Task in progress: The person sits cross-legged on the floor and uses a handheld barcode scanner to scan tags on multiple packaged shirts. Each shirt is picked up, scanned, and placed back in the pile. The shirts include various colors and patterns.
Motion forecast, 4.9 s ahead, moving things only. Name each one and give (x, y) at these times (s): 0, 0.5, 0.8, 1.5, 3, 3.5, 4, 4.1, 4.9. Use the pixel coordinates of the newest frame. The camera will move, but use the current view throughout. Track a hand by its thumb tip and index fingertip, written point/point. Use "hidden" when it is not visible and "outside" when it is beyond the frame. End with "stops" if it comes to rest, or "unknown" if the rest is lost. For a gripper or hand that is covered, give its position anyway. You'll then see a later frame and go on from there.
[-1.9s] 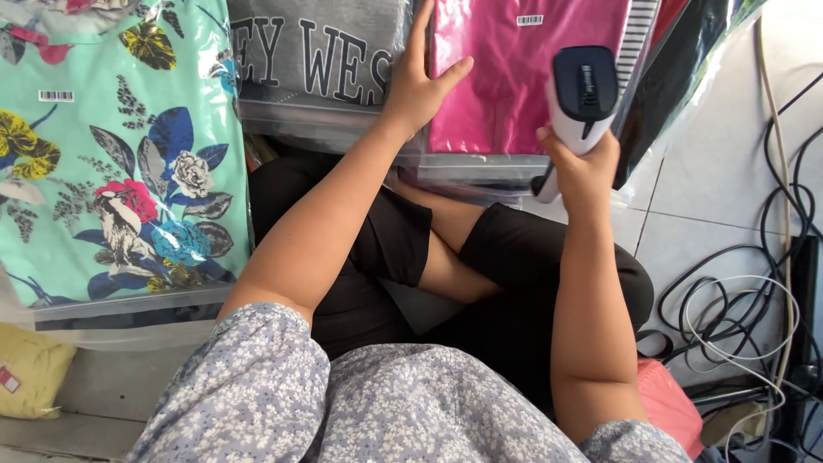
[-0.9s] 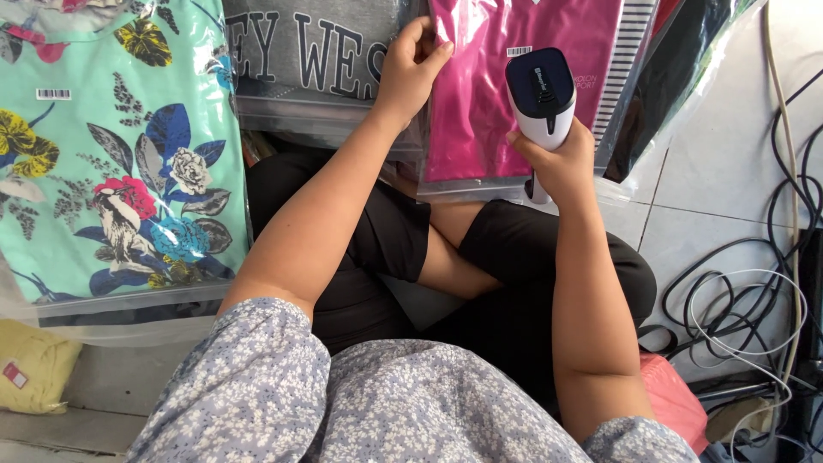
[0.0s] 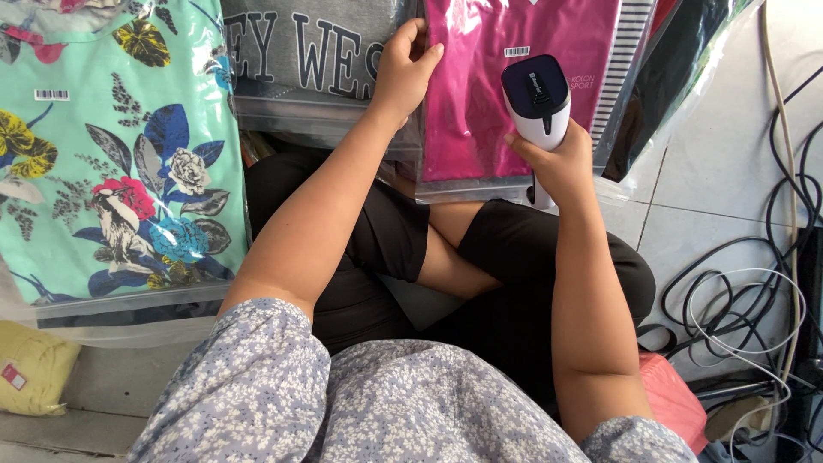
left hand: (438, 49)/(441, 26) (439, 50)/(441, 27) (439, 50)/(442, 26) (440, 48)/(442, 26) (445, 65)/(430, 19) stops

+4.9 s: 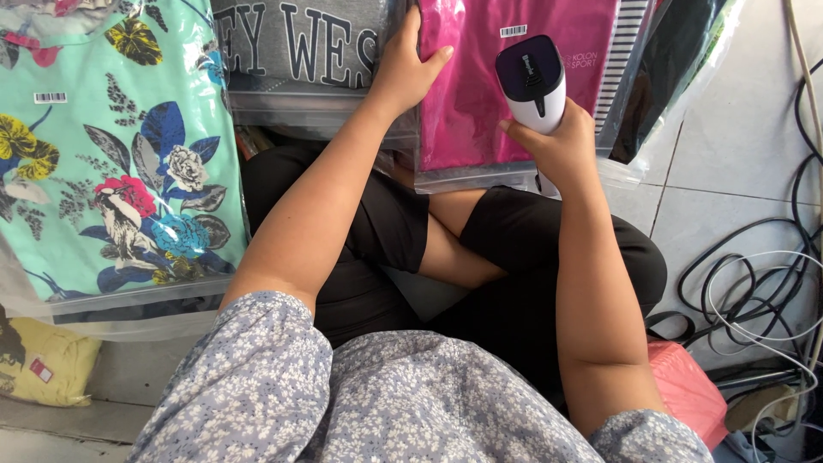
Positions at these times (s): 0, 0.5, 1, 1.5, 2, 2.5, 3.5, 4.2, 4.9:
white and navy barcode scanner: (532, 85) (583, 69) (573, 72) (582, 64) (536, 84) (567, 82) (537, 80) (551, 73) (551, 70)
bagged magenta T-shirt: (509, 72) (506, 74) (502, 78) (482, 68) (92, 156) (85, 158) stops
bagged black-and-white striped shirt: (625, 41) (625, 41) (625, 41) (625, 41) (625, 41) (625, 41) (625, 41) (536, 24) (531, 34)
left hand: (444, 53)/(422, 4) (443, 54)/(431, 33) (458, 71)/(457, 38) (434, 62)/(443, 9) outside (410, 83)/(411, 2) (459, 60)/(458, 19) (453, 46)/(444, 45) (452, 43)/(440, 22)
right hand: (507, 126)/(528, 107) (545, 98)/(573, 76) (537, 99)/(554, 89) (562, 110)/(564, 74) (511, 119)/(524, 105) (536, 112)/(551, 99) (511, 121)/(538, 102) (522, 113)/(544, 96) (521, 108)/(543, 91)

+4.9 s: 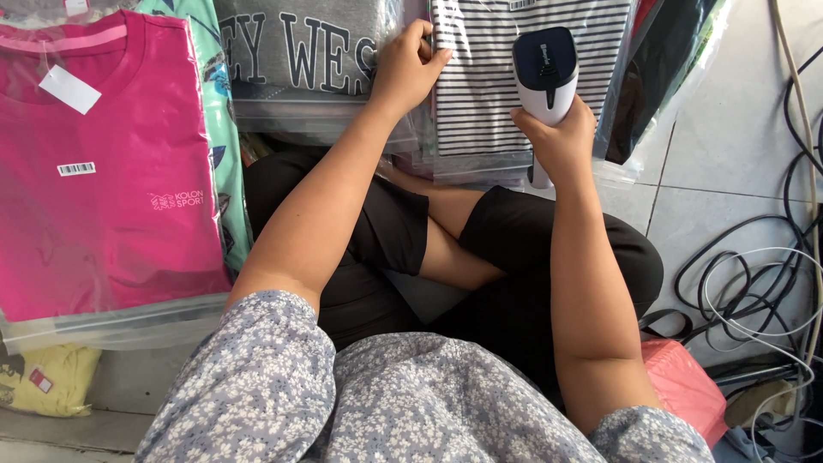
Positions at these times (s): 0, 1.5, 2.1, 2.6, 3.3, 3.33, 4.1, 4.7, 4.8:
white and navy barcode scanner: (545, 77) (531, 76) (531, 76) (531, 74) (536, 75) (536, 76) (592, 62) (589, 89) (593, 95)
bagged black-and-white striped shirt: (525, 46) (522, 48) (521, 47) (522, 46) (524, 44) (524, 44) (524, 41) (541, 50) (530, 58)
left hand: (446, 52)/(434, 32) (441, 55)/(433, 36) (442, 56)/(432, 36) (444, 54)/(433, 34) (455, 63)/(436, 22) (455, 63)/(436, 22) (465, 64)/(442, 14) (467, 87)/(484, 27) (465, 89)/(483, 25)
right hand: (516, 115)/(538, 98) (502, 112)/(523, 97) (501, 112)/(523, 97) (501, 111)/(523, 96) (506, 111)/(527, 97) (506, 112)/(527, 97) (548, 96)/(583, 77) (553, 111)/(574, 103) (559, 116)/(576, 107)

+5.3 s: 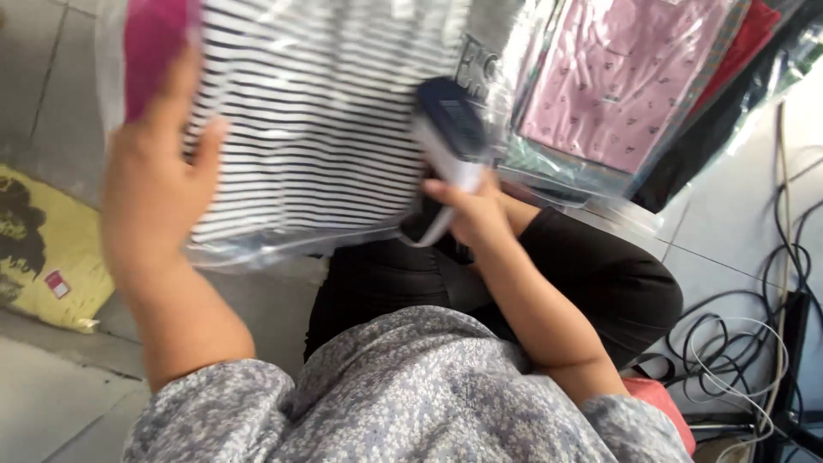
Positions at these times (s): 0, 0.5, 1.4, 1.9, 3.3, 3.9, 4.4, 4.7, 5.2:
white and navy barcode scanner: (449, 144) (429, 167) (656, 132) (646, 118) (621, 131) stops
bagged black-and-white striped shirt: (315, 109) (269, 118) stops
left hand: (219, 126)/(200, 48) (174, 127)/(85, 40) (568, 115)/(582, 92) (557, 131)/(570, 91) (545, 115)/(556, 80) stops
right hand: (437, 190)/(442, 153) (432, 205)/(415, 159) (616, 148)/(630, 146) (613, 146)/(625, 132) (592, 154)/(599, 146) stops

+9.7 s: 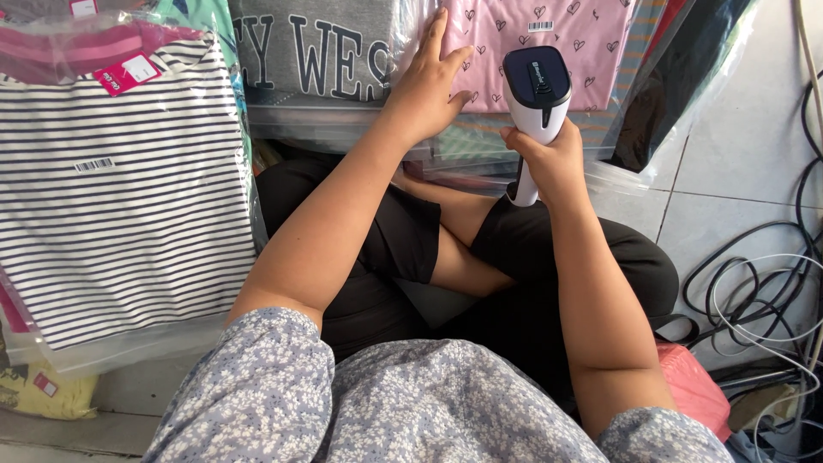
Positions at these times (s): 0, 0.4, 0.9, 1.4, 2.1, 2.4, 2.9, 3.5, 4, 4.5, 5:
white and navy barcode scanner: (536, 99) (535, 99) (547, 93) (605, 72) (537, 93) (537, 92) (517, 103) (559, 83) (535, 98) (529, 94) (568, 67)
bagged light pink heart-print shirt: (536, 26) (536, 26) (536, 26) (539, 30) (529, 47) (517, 52) (500, 34) (387, 123) (59, 183) stops
left hand: (466, 94)/(470, 48) (466, 94)/(469, 49) (467, 71)/(469, 33) (464, 54)/(445, 3) (480, 62)/(473, 25) (469, 53)/(455, 7) (443, 40)/(443, 37) (319, 107)/(331, 107) (22, 215)/outside (421, 60)/outside (448, 73)/(464, 39)
right hand: (509, 134)/(519, 124) (508, 135)/(519, 124) (519, 127)/(528, 117) (566, 107)/(596, 78) (516, 136)/(540, 110) (515, 136)/(536, 116) (503, 151)/(523, 127) (530, 122)/(545, 106) (512, 136)/(535, 116) (509, 139)/(530, 117) (535, 110)/(574, 74)

